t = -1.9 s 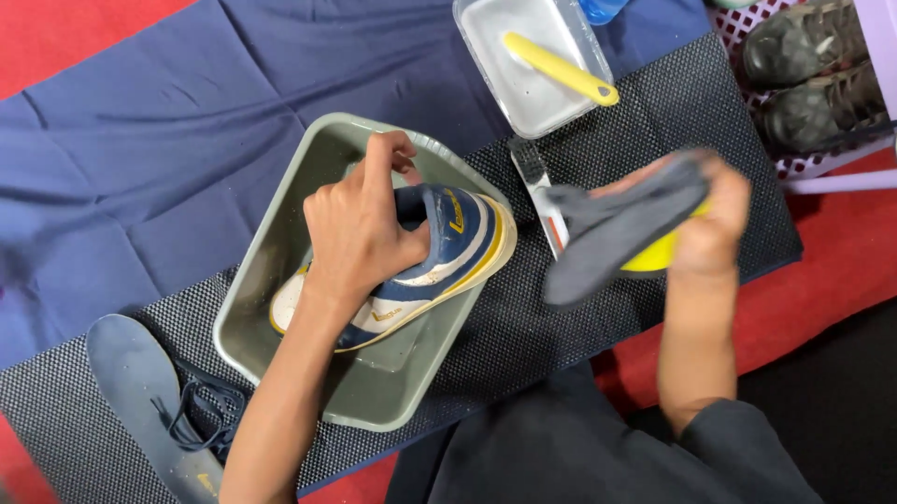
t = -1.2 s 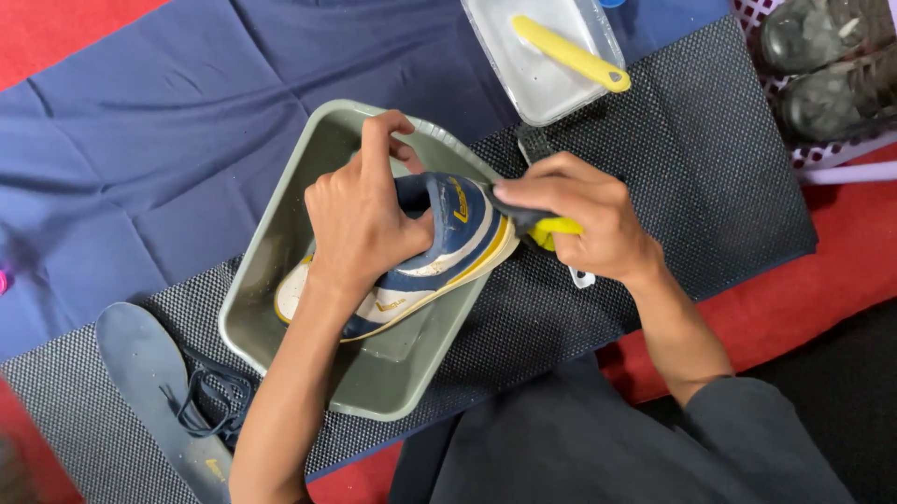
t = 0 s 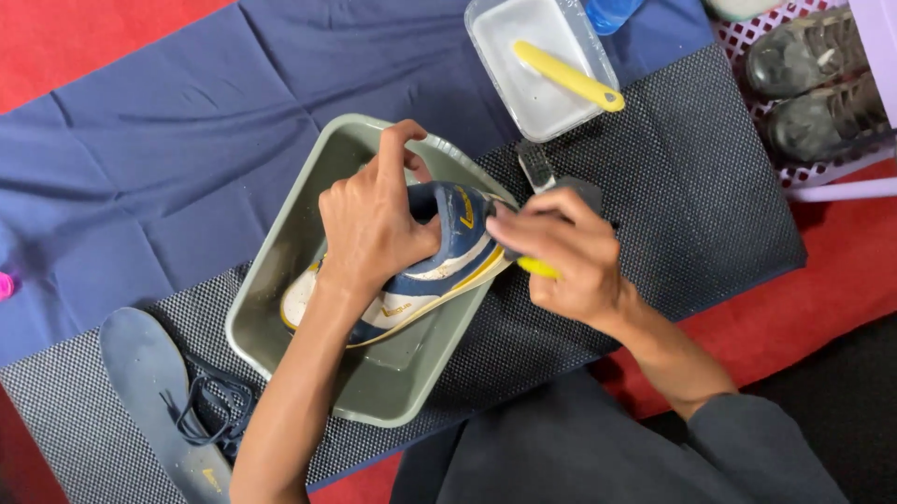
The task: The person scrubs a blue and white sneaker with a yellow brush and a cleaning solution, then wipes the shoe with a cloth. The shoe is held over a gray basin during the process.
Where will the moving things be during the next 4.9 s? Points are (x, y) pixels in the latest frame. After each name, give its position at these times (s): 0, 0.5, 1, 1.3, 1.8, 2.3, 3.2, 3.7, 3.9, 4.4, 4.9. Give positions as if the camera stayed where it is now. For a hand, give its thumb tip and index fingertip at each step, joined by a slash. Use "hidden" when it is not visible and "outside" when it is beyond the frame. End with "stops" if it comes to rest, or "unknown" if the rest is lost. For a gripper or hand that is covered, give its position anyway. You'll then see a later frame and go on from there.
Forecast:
gray and yellow cloth: (540, 238) (537, 241) (505, 261) (474, 223) (486, 227) (485, 259) (514, 256) (617, 189) stops
yellow brush: (569, 76) (569, 76) (569, 76) (569, 76) (569, 76) (569, 76) (569, 76) (569, 76) (569, 76) (584, 45) (615, 55)
left hand: (444, 201)/(415, 136) (440, 206)/(415, 136) (424, 220)/(423, 135) (423, 220)/(421, 136) (420, 221)/(421, 139) (433, 216)/(418, 143) (443, 206)/(422, 145) (432, 210)/(432, 154) (428, 217)/(429, 157) stops
right hand: (533, 229)/(493, 217) (511, 260)/(479, 261) (518, 255)/(485, 247) (498, 177)/(427, 196) (509, 192)/(441, 227) (482, 279)/(457, 273) (517, 315)/(501, 308) (639, 173)/(637, 119) (574, 111)/(586, 76) (601, 73)/(600, 44) (618, 72)/(616, 45)

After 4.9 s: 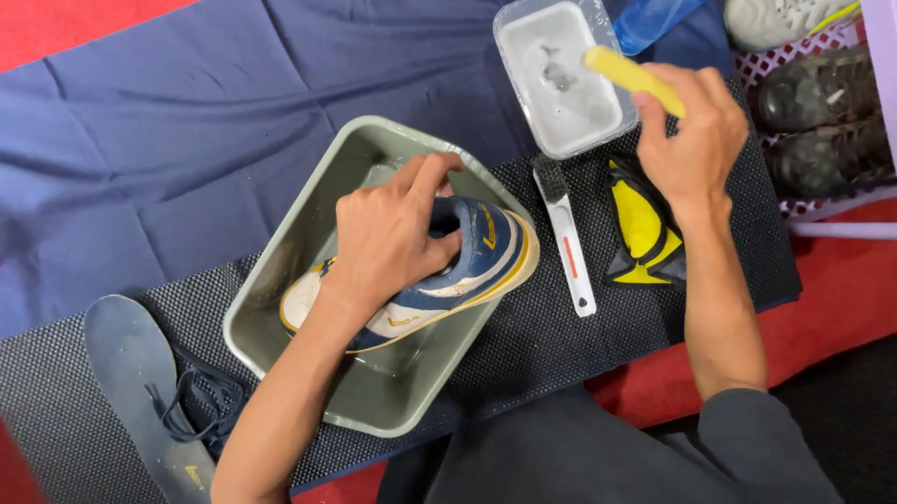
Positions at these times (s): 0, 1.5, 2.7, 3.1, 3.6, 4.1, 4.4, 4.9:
yellow brush: (642, 83) (650, 124) (510, 179) (531, 174) (535, 198) (545, 223) (553, 202) (561, 201)
left hand: (448, 233)/(456, 172) (446, 225)/(465, 193) (450, 226)/(457, 179) stops
right hand: (642, 100)/(644, 73) (661, 137)/(659, 114) (512, 181)/(487, 167) (525, 195)/(505, 186) (534, 198)/(514, 189) (540, 213)/(525, 204) (547, 214)/(529, 206) (554, 210)/(530, 194)

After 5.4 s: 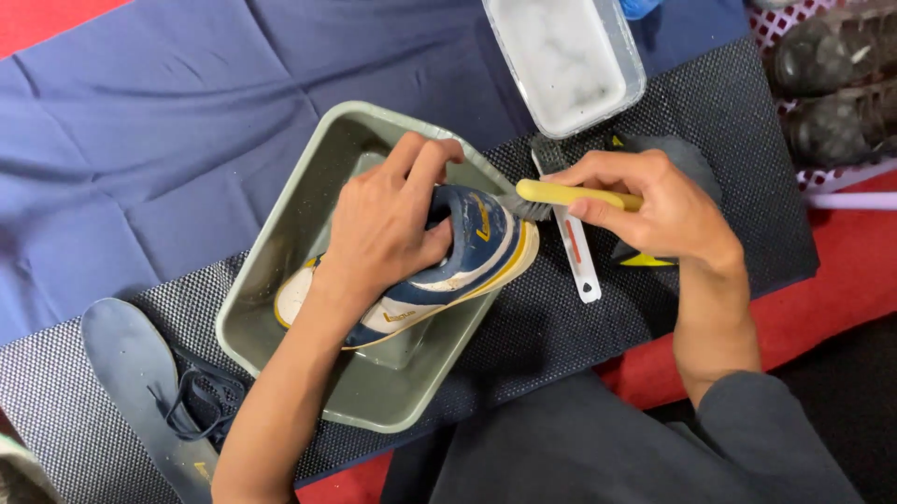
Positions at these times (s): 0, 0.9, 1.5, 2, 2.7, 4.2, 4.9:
yellow brush: (583, 197) (568, 210) (554, 206) (564, 234) (542, 290) (551, 262) (553, 266)
right hand: (561, 196)/(542, 178) (557, 232)/(548, 207) (548, 242)/(556, 229) (546, 255)/(559, 237) (528, 288)/(540, 271) (524, 280)/(539, 270) (541, 274)/(553, 259)

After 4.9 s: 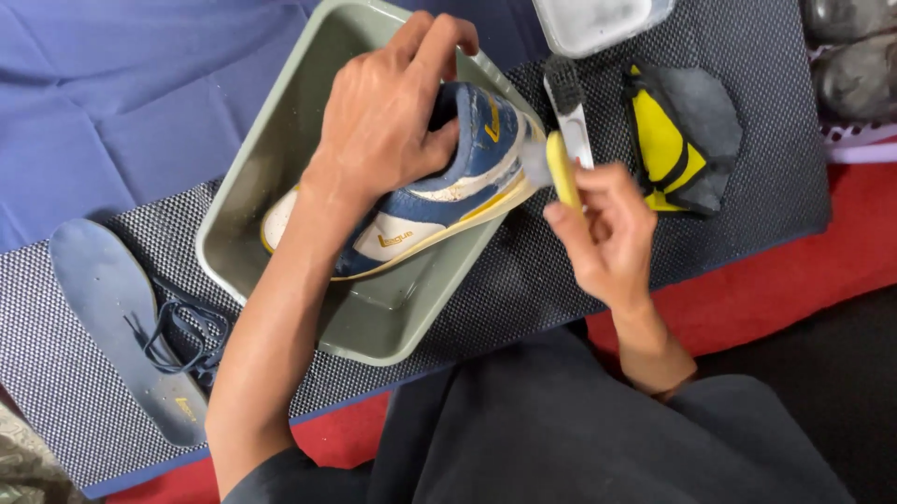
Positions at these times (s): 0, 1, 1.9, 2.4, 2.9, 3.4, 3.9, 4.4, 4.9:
yellow brush: (566, 185) (579, 153) (544, 228) (518, 223) (543, 213) (541, 216) (544, 211) (545, 198) (577, 168)
left hand: (441, 118)/(464, 51) (456, 116)/(462, 50) (442, 137)/(488, 82) (450, 162)/(491, 95) stops
right hand: (553, 192)/(566, 180) (555, 176)/(573, 155) (524, 221)/(554, 194) (536, 204)/(533, 191) (535, 200)/(511, 206) (493, 210)/(492, 216) (483, 209)/(519, 214) (506, 176)/(478, 206) (520, 168)/(490, 190)

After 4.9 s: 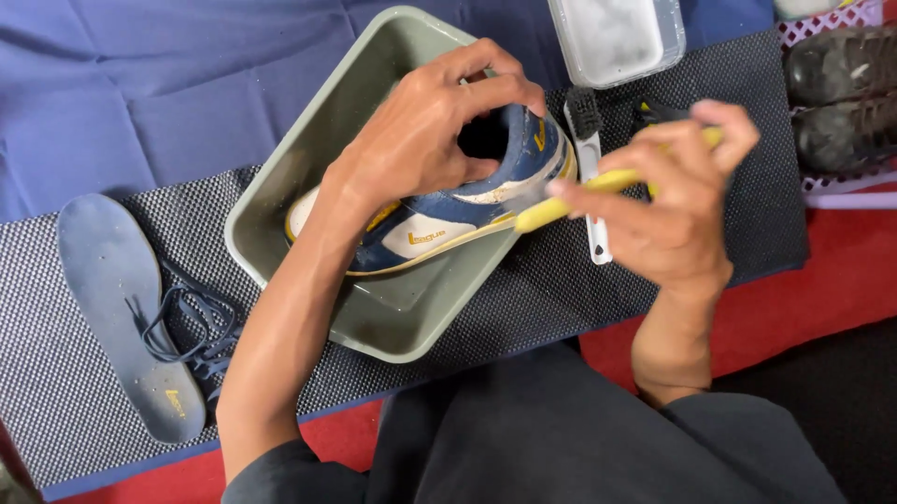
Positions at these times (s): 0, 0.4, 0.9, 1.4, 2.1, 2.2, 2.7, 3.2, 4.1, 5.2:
yellow brush: (614, 181) (613, 172) (616, 155) (612, 121) (603, 126) (594, 159) (592, 131) (592, 104) (607, 136) (599, 146)
right hand: (560, 177)/(531, 195) (606, 152)/(571, 176) (597, 145)/(575, 154) (601, 126)/(595, 116) (589, 135)/(587, 122) (590, 144)/(584, 133) (573, 142)/(566, 132) (583, 107)/(568, 91) (589, 135)/(561, 132) (588, 136)/(546, 134)

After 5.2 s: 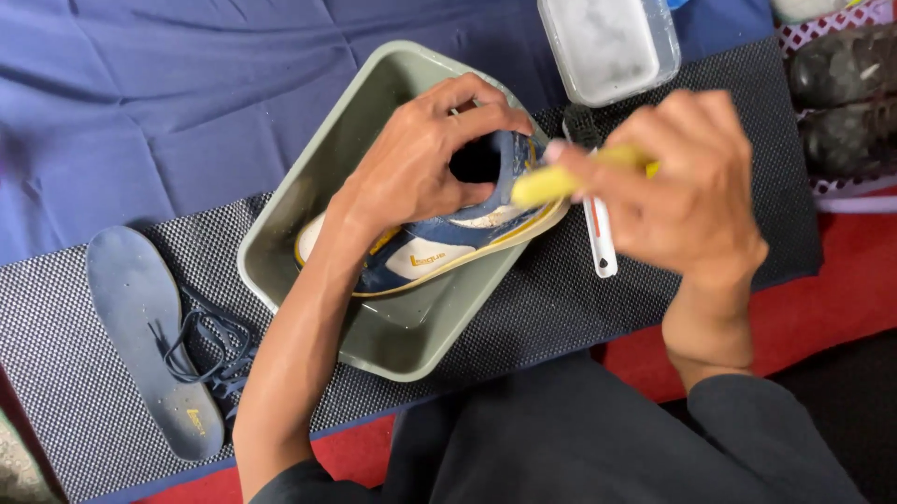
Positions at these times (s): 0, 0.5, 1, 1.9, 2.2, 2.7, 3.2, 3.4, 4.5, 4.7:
yellow brush: (591, 169) (613, 180) (613, 201) (599, 229) (616, 211) (625, 187) (607, 152) (599, 146) (583, 112) (579, 110)
left hand: (479, 190)/(524, 134) (480, 192)/(525, 132) (482, 190)/(526, 130) (483, 187)/(528, 129) (483, 183)/(528, 129) (478, 188)/(527, 132) (477, 186)/(529, 134) (478, 185)/(528, 135) (480, 192)/(523, 100) (477, 192)/(525, 98)
right hand: (581, 159)/(538, 160) (603, 174)/(582, 173) (594, 192)/(567, 198) (566, 216)/(541, 231) (565, 210)/(541, 220) (596, 187)/(577, 190) (593, 160)/(589, 143) (586, 159)/(580, 134) (564, 133)/(545, 108) (559, 130)/(538, 103)

